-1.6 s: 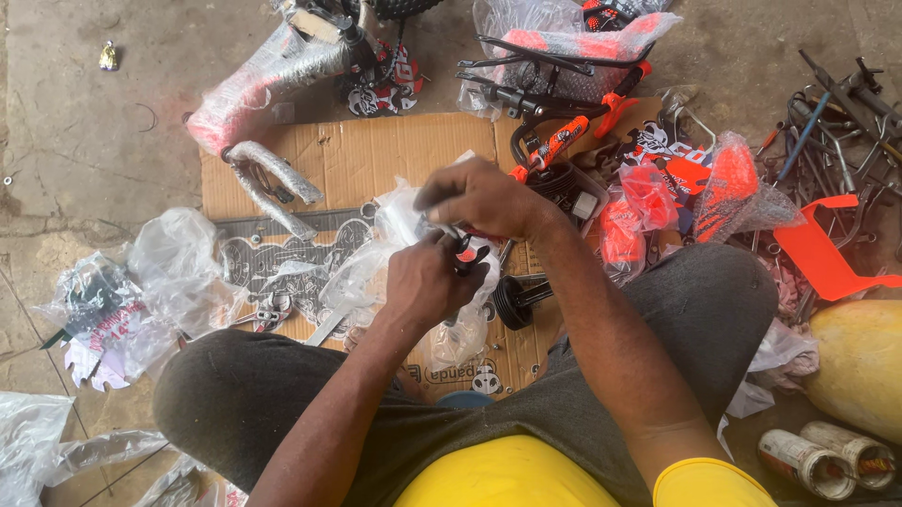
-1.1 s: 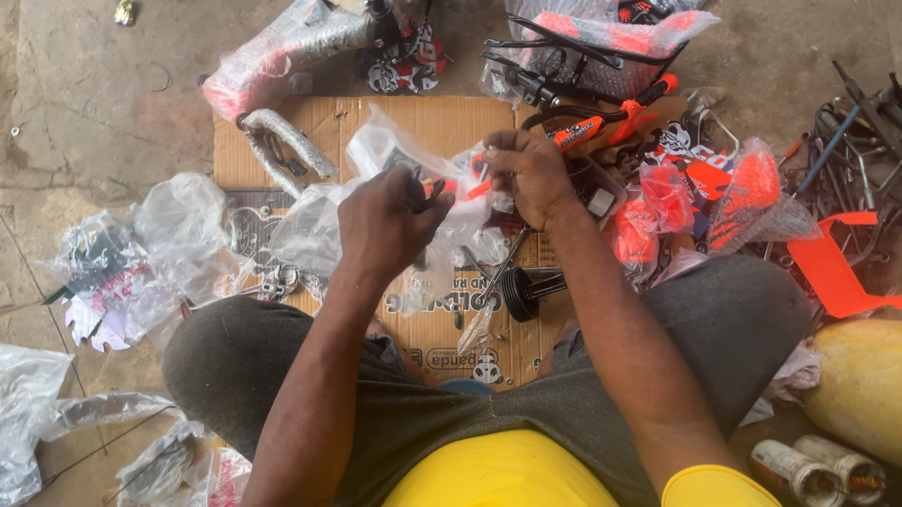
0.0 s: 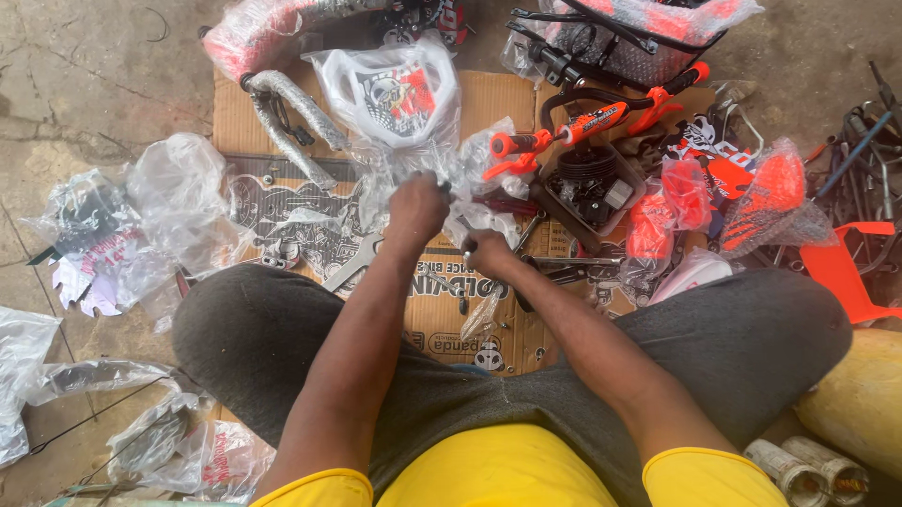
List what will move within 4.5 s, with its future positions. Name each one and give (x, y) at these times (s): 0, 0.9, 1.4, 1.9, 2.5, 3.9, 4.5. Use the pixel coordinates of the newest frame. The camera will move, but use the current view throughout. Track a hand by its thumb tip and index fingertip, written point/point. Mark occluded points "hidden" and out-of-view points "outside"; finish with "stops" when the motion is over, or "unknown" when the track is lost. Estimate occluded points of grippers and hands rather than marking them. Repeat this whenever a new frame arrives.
orange bicycle saddle in bubble wrap with metal post: (772, 200) (772, 200) (772, 200) (772, 200) (783, 196) (521, 110) (490, 109)
left hand: (455, 188)/(436, 184) (476, 196)/(471, 191) (533, 227)/(530, 214) (522, 242)/(520, 236) (527, 250)/(522, 239) (515, 188)/(505, 162) (496, 164)/(487, 159)
right hand: (460, 258)/(457, 246) (482, 246)/(480, 232) (662, 217)/(693, 212) (616, 244)/(662, 230) (748, 221)/(778, 226) (632, 185)/(649, 125) (568, 164)/(573, 157)

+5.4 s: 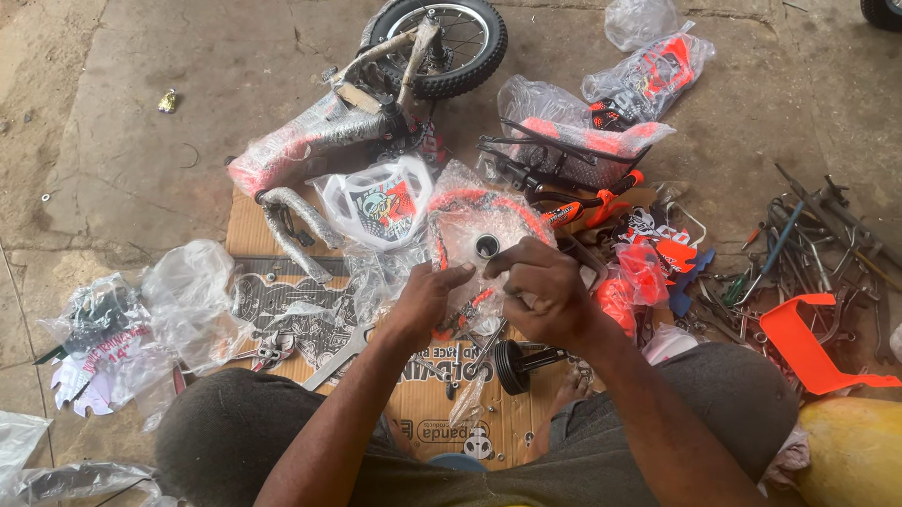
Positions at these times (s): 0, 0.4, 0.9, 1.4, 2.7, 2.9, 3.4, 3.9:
orange bicycle saddle in bubble wrap with metal post: (482, 232) (481, 224) (491, 210) (505, 223) (510, 230) (508, 227) (504, 238) (509, 205)
left hand: (465, 266)/(460, 276) (472, 271)/(470, 288) (475, 268)/(474, 261) (480, 282)/(471, 278) (480, 280)/(467, 262) (476, 275)/(463, 259) (461, 278)/(460, 257) (451, 263)/(430, 232)
right hand: (511, 288)/(518, 290) (497, 260)/(506, 241) (486, 268)/(492, 223) (501, 256)/(492, 240) (494, 258)/(495, 249) (497, 254)/(495, 242) (492, 276)/(497, 275) (473, 246)/(483, 260)

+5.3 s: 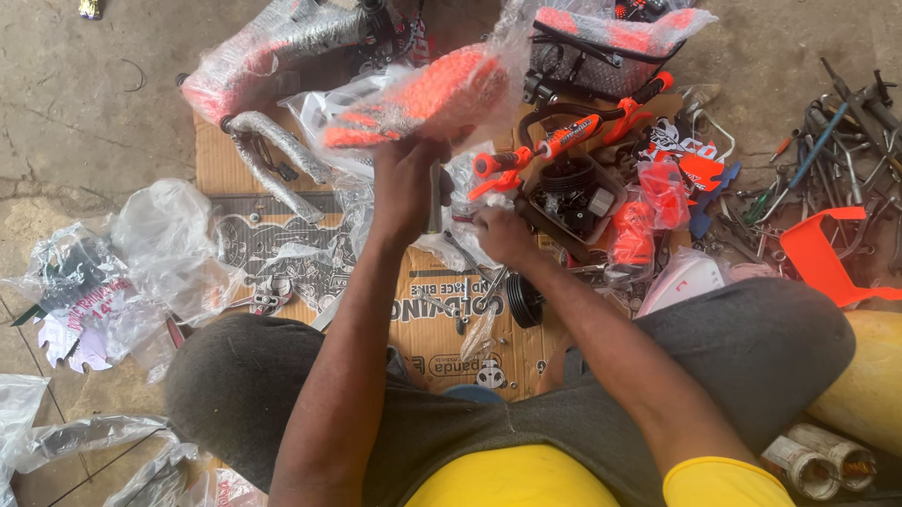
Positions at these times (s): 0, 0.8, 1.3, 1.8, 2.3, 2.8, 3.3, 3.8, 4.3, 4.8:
orange bicycle saddle in bubble wrap with metal post: (434, 96) (422, 112) (424, 108) (437, 94) (456, 115) (492, 116) (487, 120) (503, 131) (495, 118) (494, 128)
small metal wrench: hidden hidden hidden (542, 194) (522, 201) (522, 162) (520, 165) (553, 174) (538, 164) (518, 184)
left hand: (435, 144)/(450, 156) (431, 139)/(446, 159) (429, 144)/(445, 164) (431, 124)/(452, 143) (445, 151)/(470, 164) (473, 152)/(491, 170) (473, 153)/(488, 172) (483, 162)/(496, 182) (474, 157)/(488, 176) (476, 160)/(492, 177)
right hand: (473, 220)/(470, 216) (469, 200)/(485, 188) (460, 210)/(481, 194) (542, 186)/(547, 173) (522, 201)/(508, 197) (532, 168)/(523, 162) (527, 169)/(524, 172) (546, 169)/(567, 176) (548, 168)/(544, 164) (528, 184)/(528, 188)

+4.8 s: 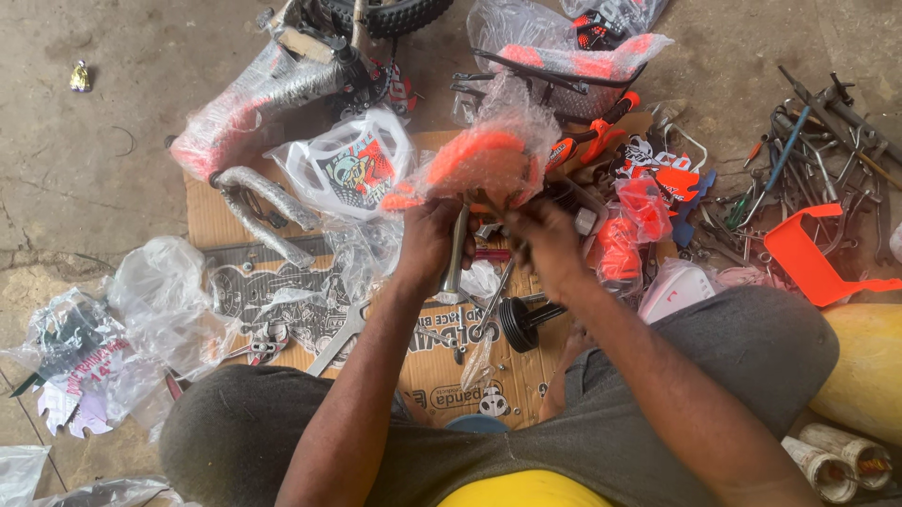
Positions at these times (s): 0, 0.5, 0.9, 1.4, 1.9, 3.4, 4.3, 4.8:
orange bicycle saddle in bubble wrap with metal post: (471, 166) (468, 175) (470, 185) (463, 159) (463, 168) (466, 170) (489, 158) (474, 186)
small metal wrench: (500, 215) (495, 251) (503, 244) (501, 203) (487, 203) (495, 216) (513, 195) (480, 242)
left hand: (456, 199)/(473, 212) (462, 210)/(478, 226) (465, 214)/(467, 218) (453, 195)/(475, 202) (449, 206)/(466, 211) (452, 207)/(464, 218) (465, 194)/(483, 202) (467, 220)/(475, 230)
right hand: (509, 215)/(511, 219) (494, 236)/(485, 252) (496, 230)/(500, 246) (511, 223)/(505, 190) (501, 228)/(484, 188) (487, 236)/(482, 194) (521, 212)/(507, 176) (480, 259)/(474, 216)

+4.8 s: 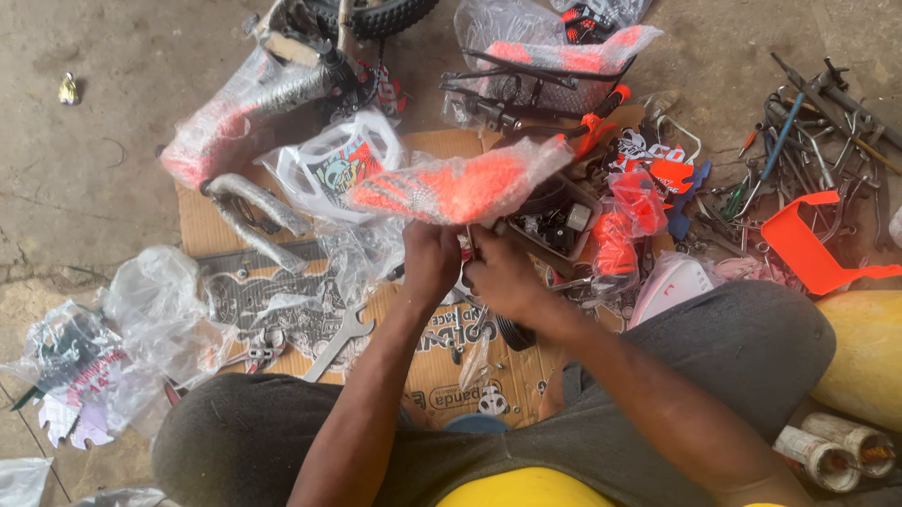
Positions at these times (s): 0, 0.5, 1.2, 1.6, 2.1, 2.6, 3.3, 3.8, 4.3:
orange bicycle saddle in bubble wrap with metal post: (462, 186) (455, 143) (457, 150) (468, 154) (469, 160) (461, 167) (474, 158) (469, 157) (463, 168)
small metal wrench: (471, 242) (491, 193) (479, 211) (487, 209) (493, 210) (473, 229) (495, 210) (490, 203) (474, 229)
left hand: (456, 221)/(465, 231) (435, 185)/(458, 196) (447, 180)/(463, 209) (448, 190)/(465, 210) (446, 195)/(464, 216) (441, 187)/(462, 205) (446, 195)/(460, 221) (444, 190)/(462, 214) (450, 193)/(471, 208)
right hand: (471, 260)/(464, 216) (506, 215)/(497, 187) (487, 223)/(479, 184) (496, 213)/(488, 212) (503, 216)/(496, 217) (486, 232)/(482, 232) (506, 215)/(495, 213) (503, 205)/(495, 209) (483, 229)/(481, 227)

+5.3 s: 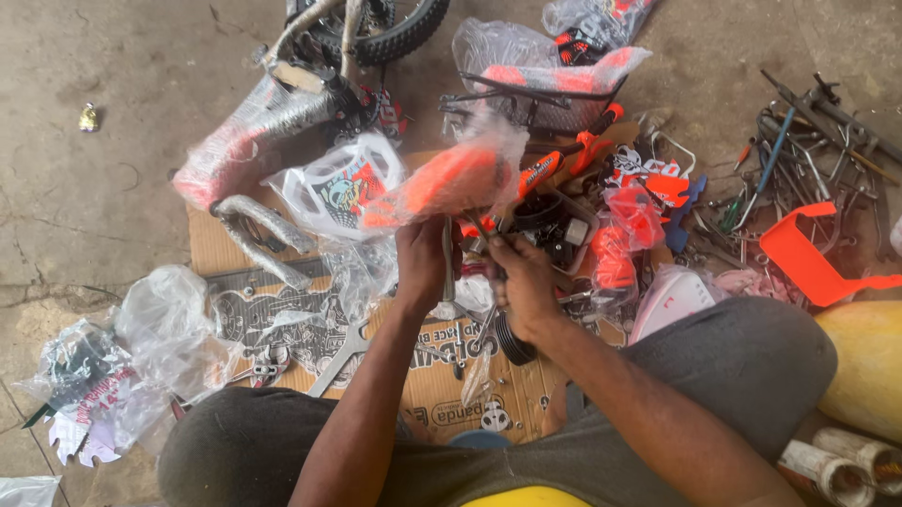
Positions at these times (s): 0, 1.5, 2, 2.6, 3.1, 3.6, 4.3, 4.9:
orange bicycle saddle in bubble wrap with metal post: (448, 183) (465, 187) (458, 188) (464, 183) (452, 189) (453, 178) (473, 180) (468, 175)
small metal wrench: (483, 235) (493, 224) (461, 247) (491, 223) (465, 248) (488, 228) (499, 225) (483, 232)
left hand: (441, 209)/(462, 223) (447, 215)/(463, 240) (443, 221)/(457, 236) (440, 210)/(463, 233) (435, 223)/(452, 231) (441, 218)/(460, 228) (447, 218)/(469, 240) (443, 214)/(456, 219)
right hand: (491, 243)/(491, 255) (509, 224)/(500, 226) (474, 259)/(467, 276) (506, 221)/(496, 234) (477, 249)/(480, 275) (497, 233)/(493, 255) (515, 223)/(500, 239) (496, 238)/(483, 261)

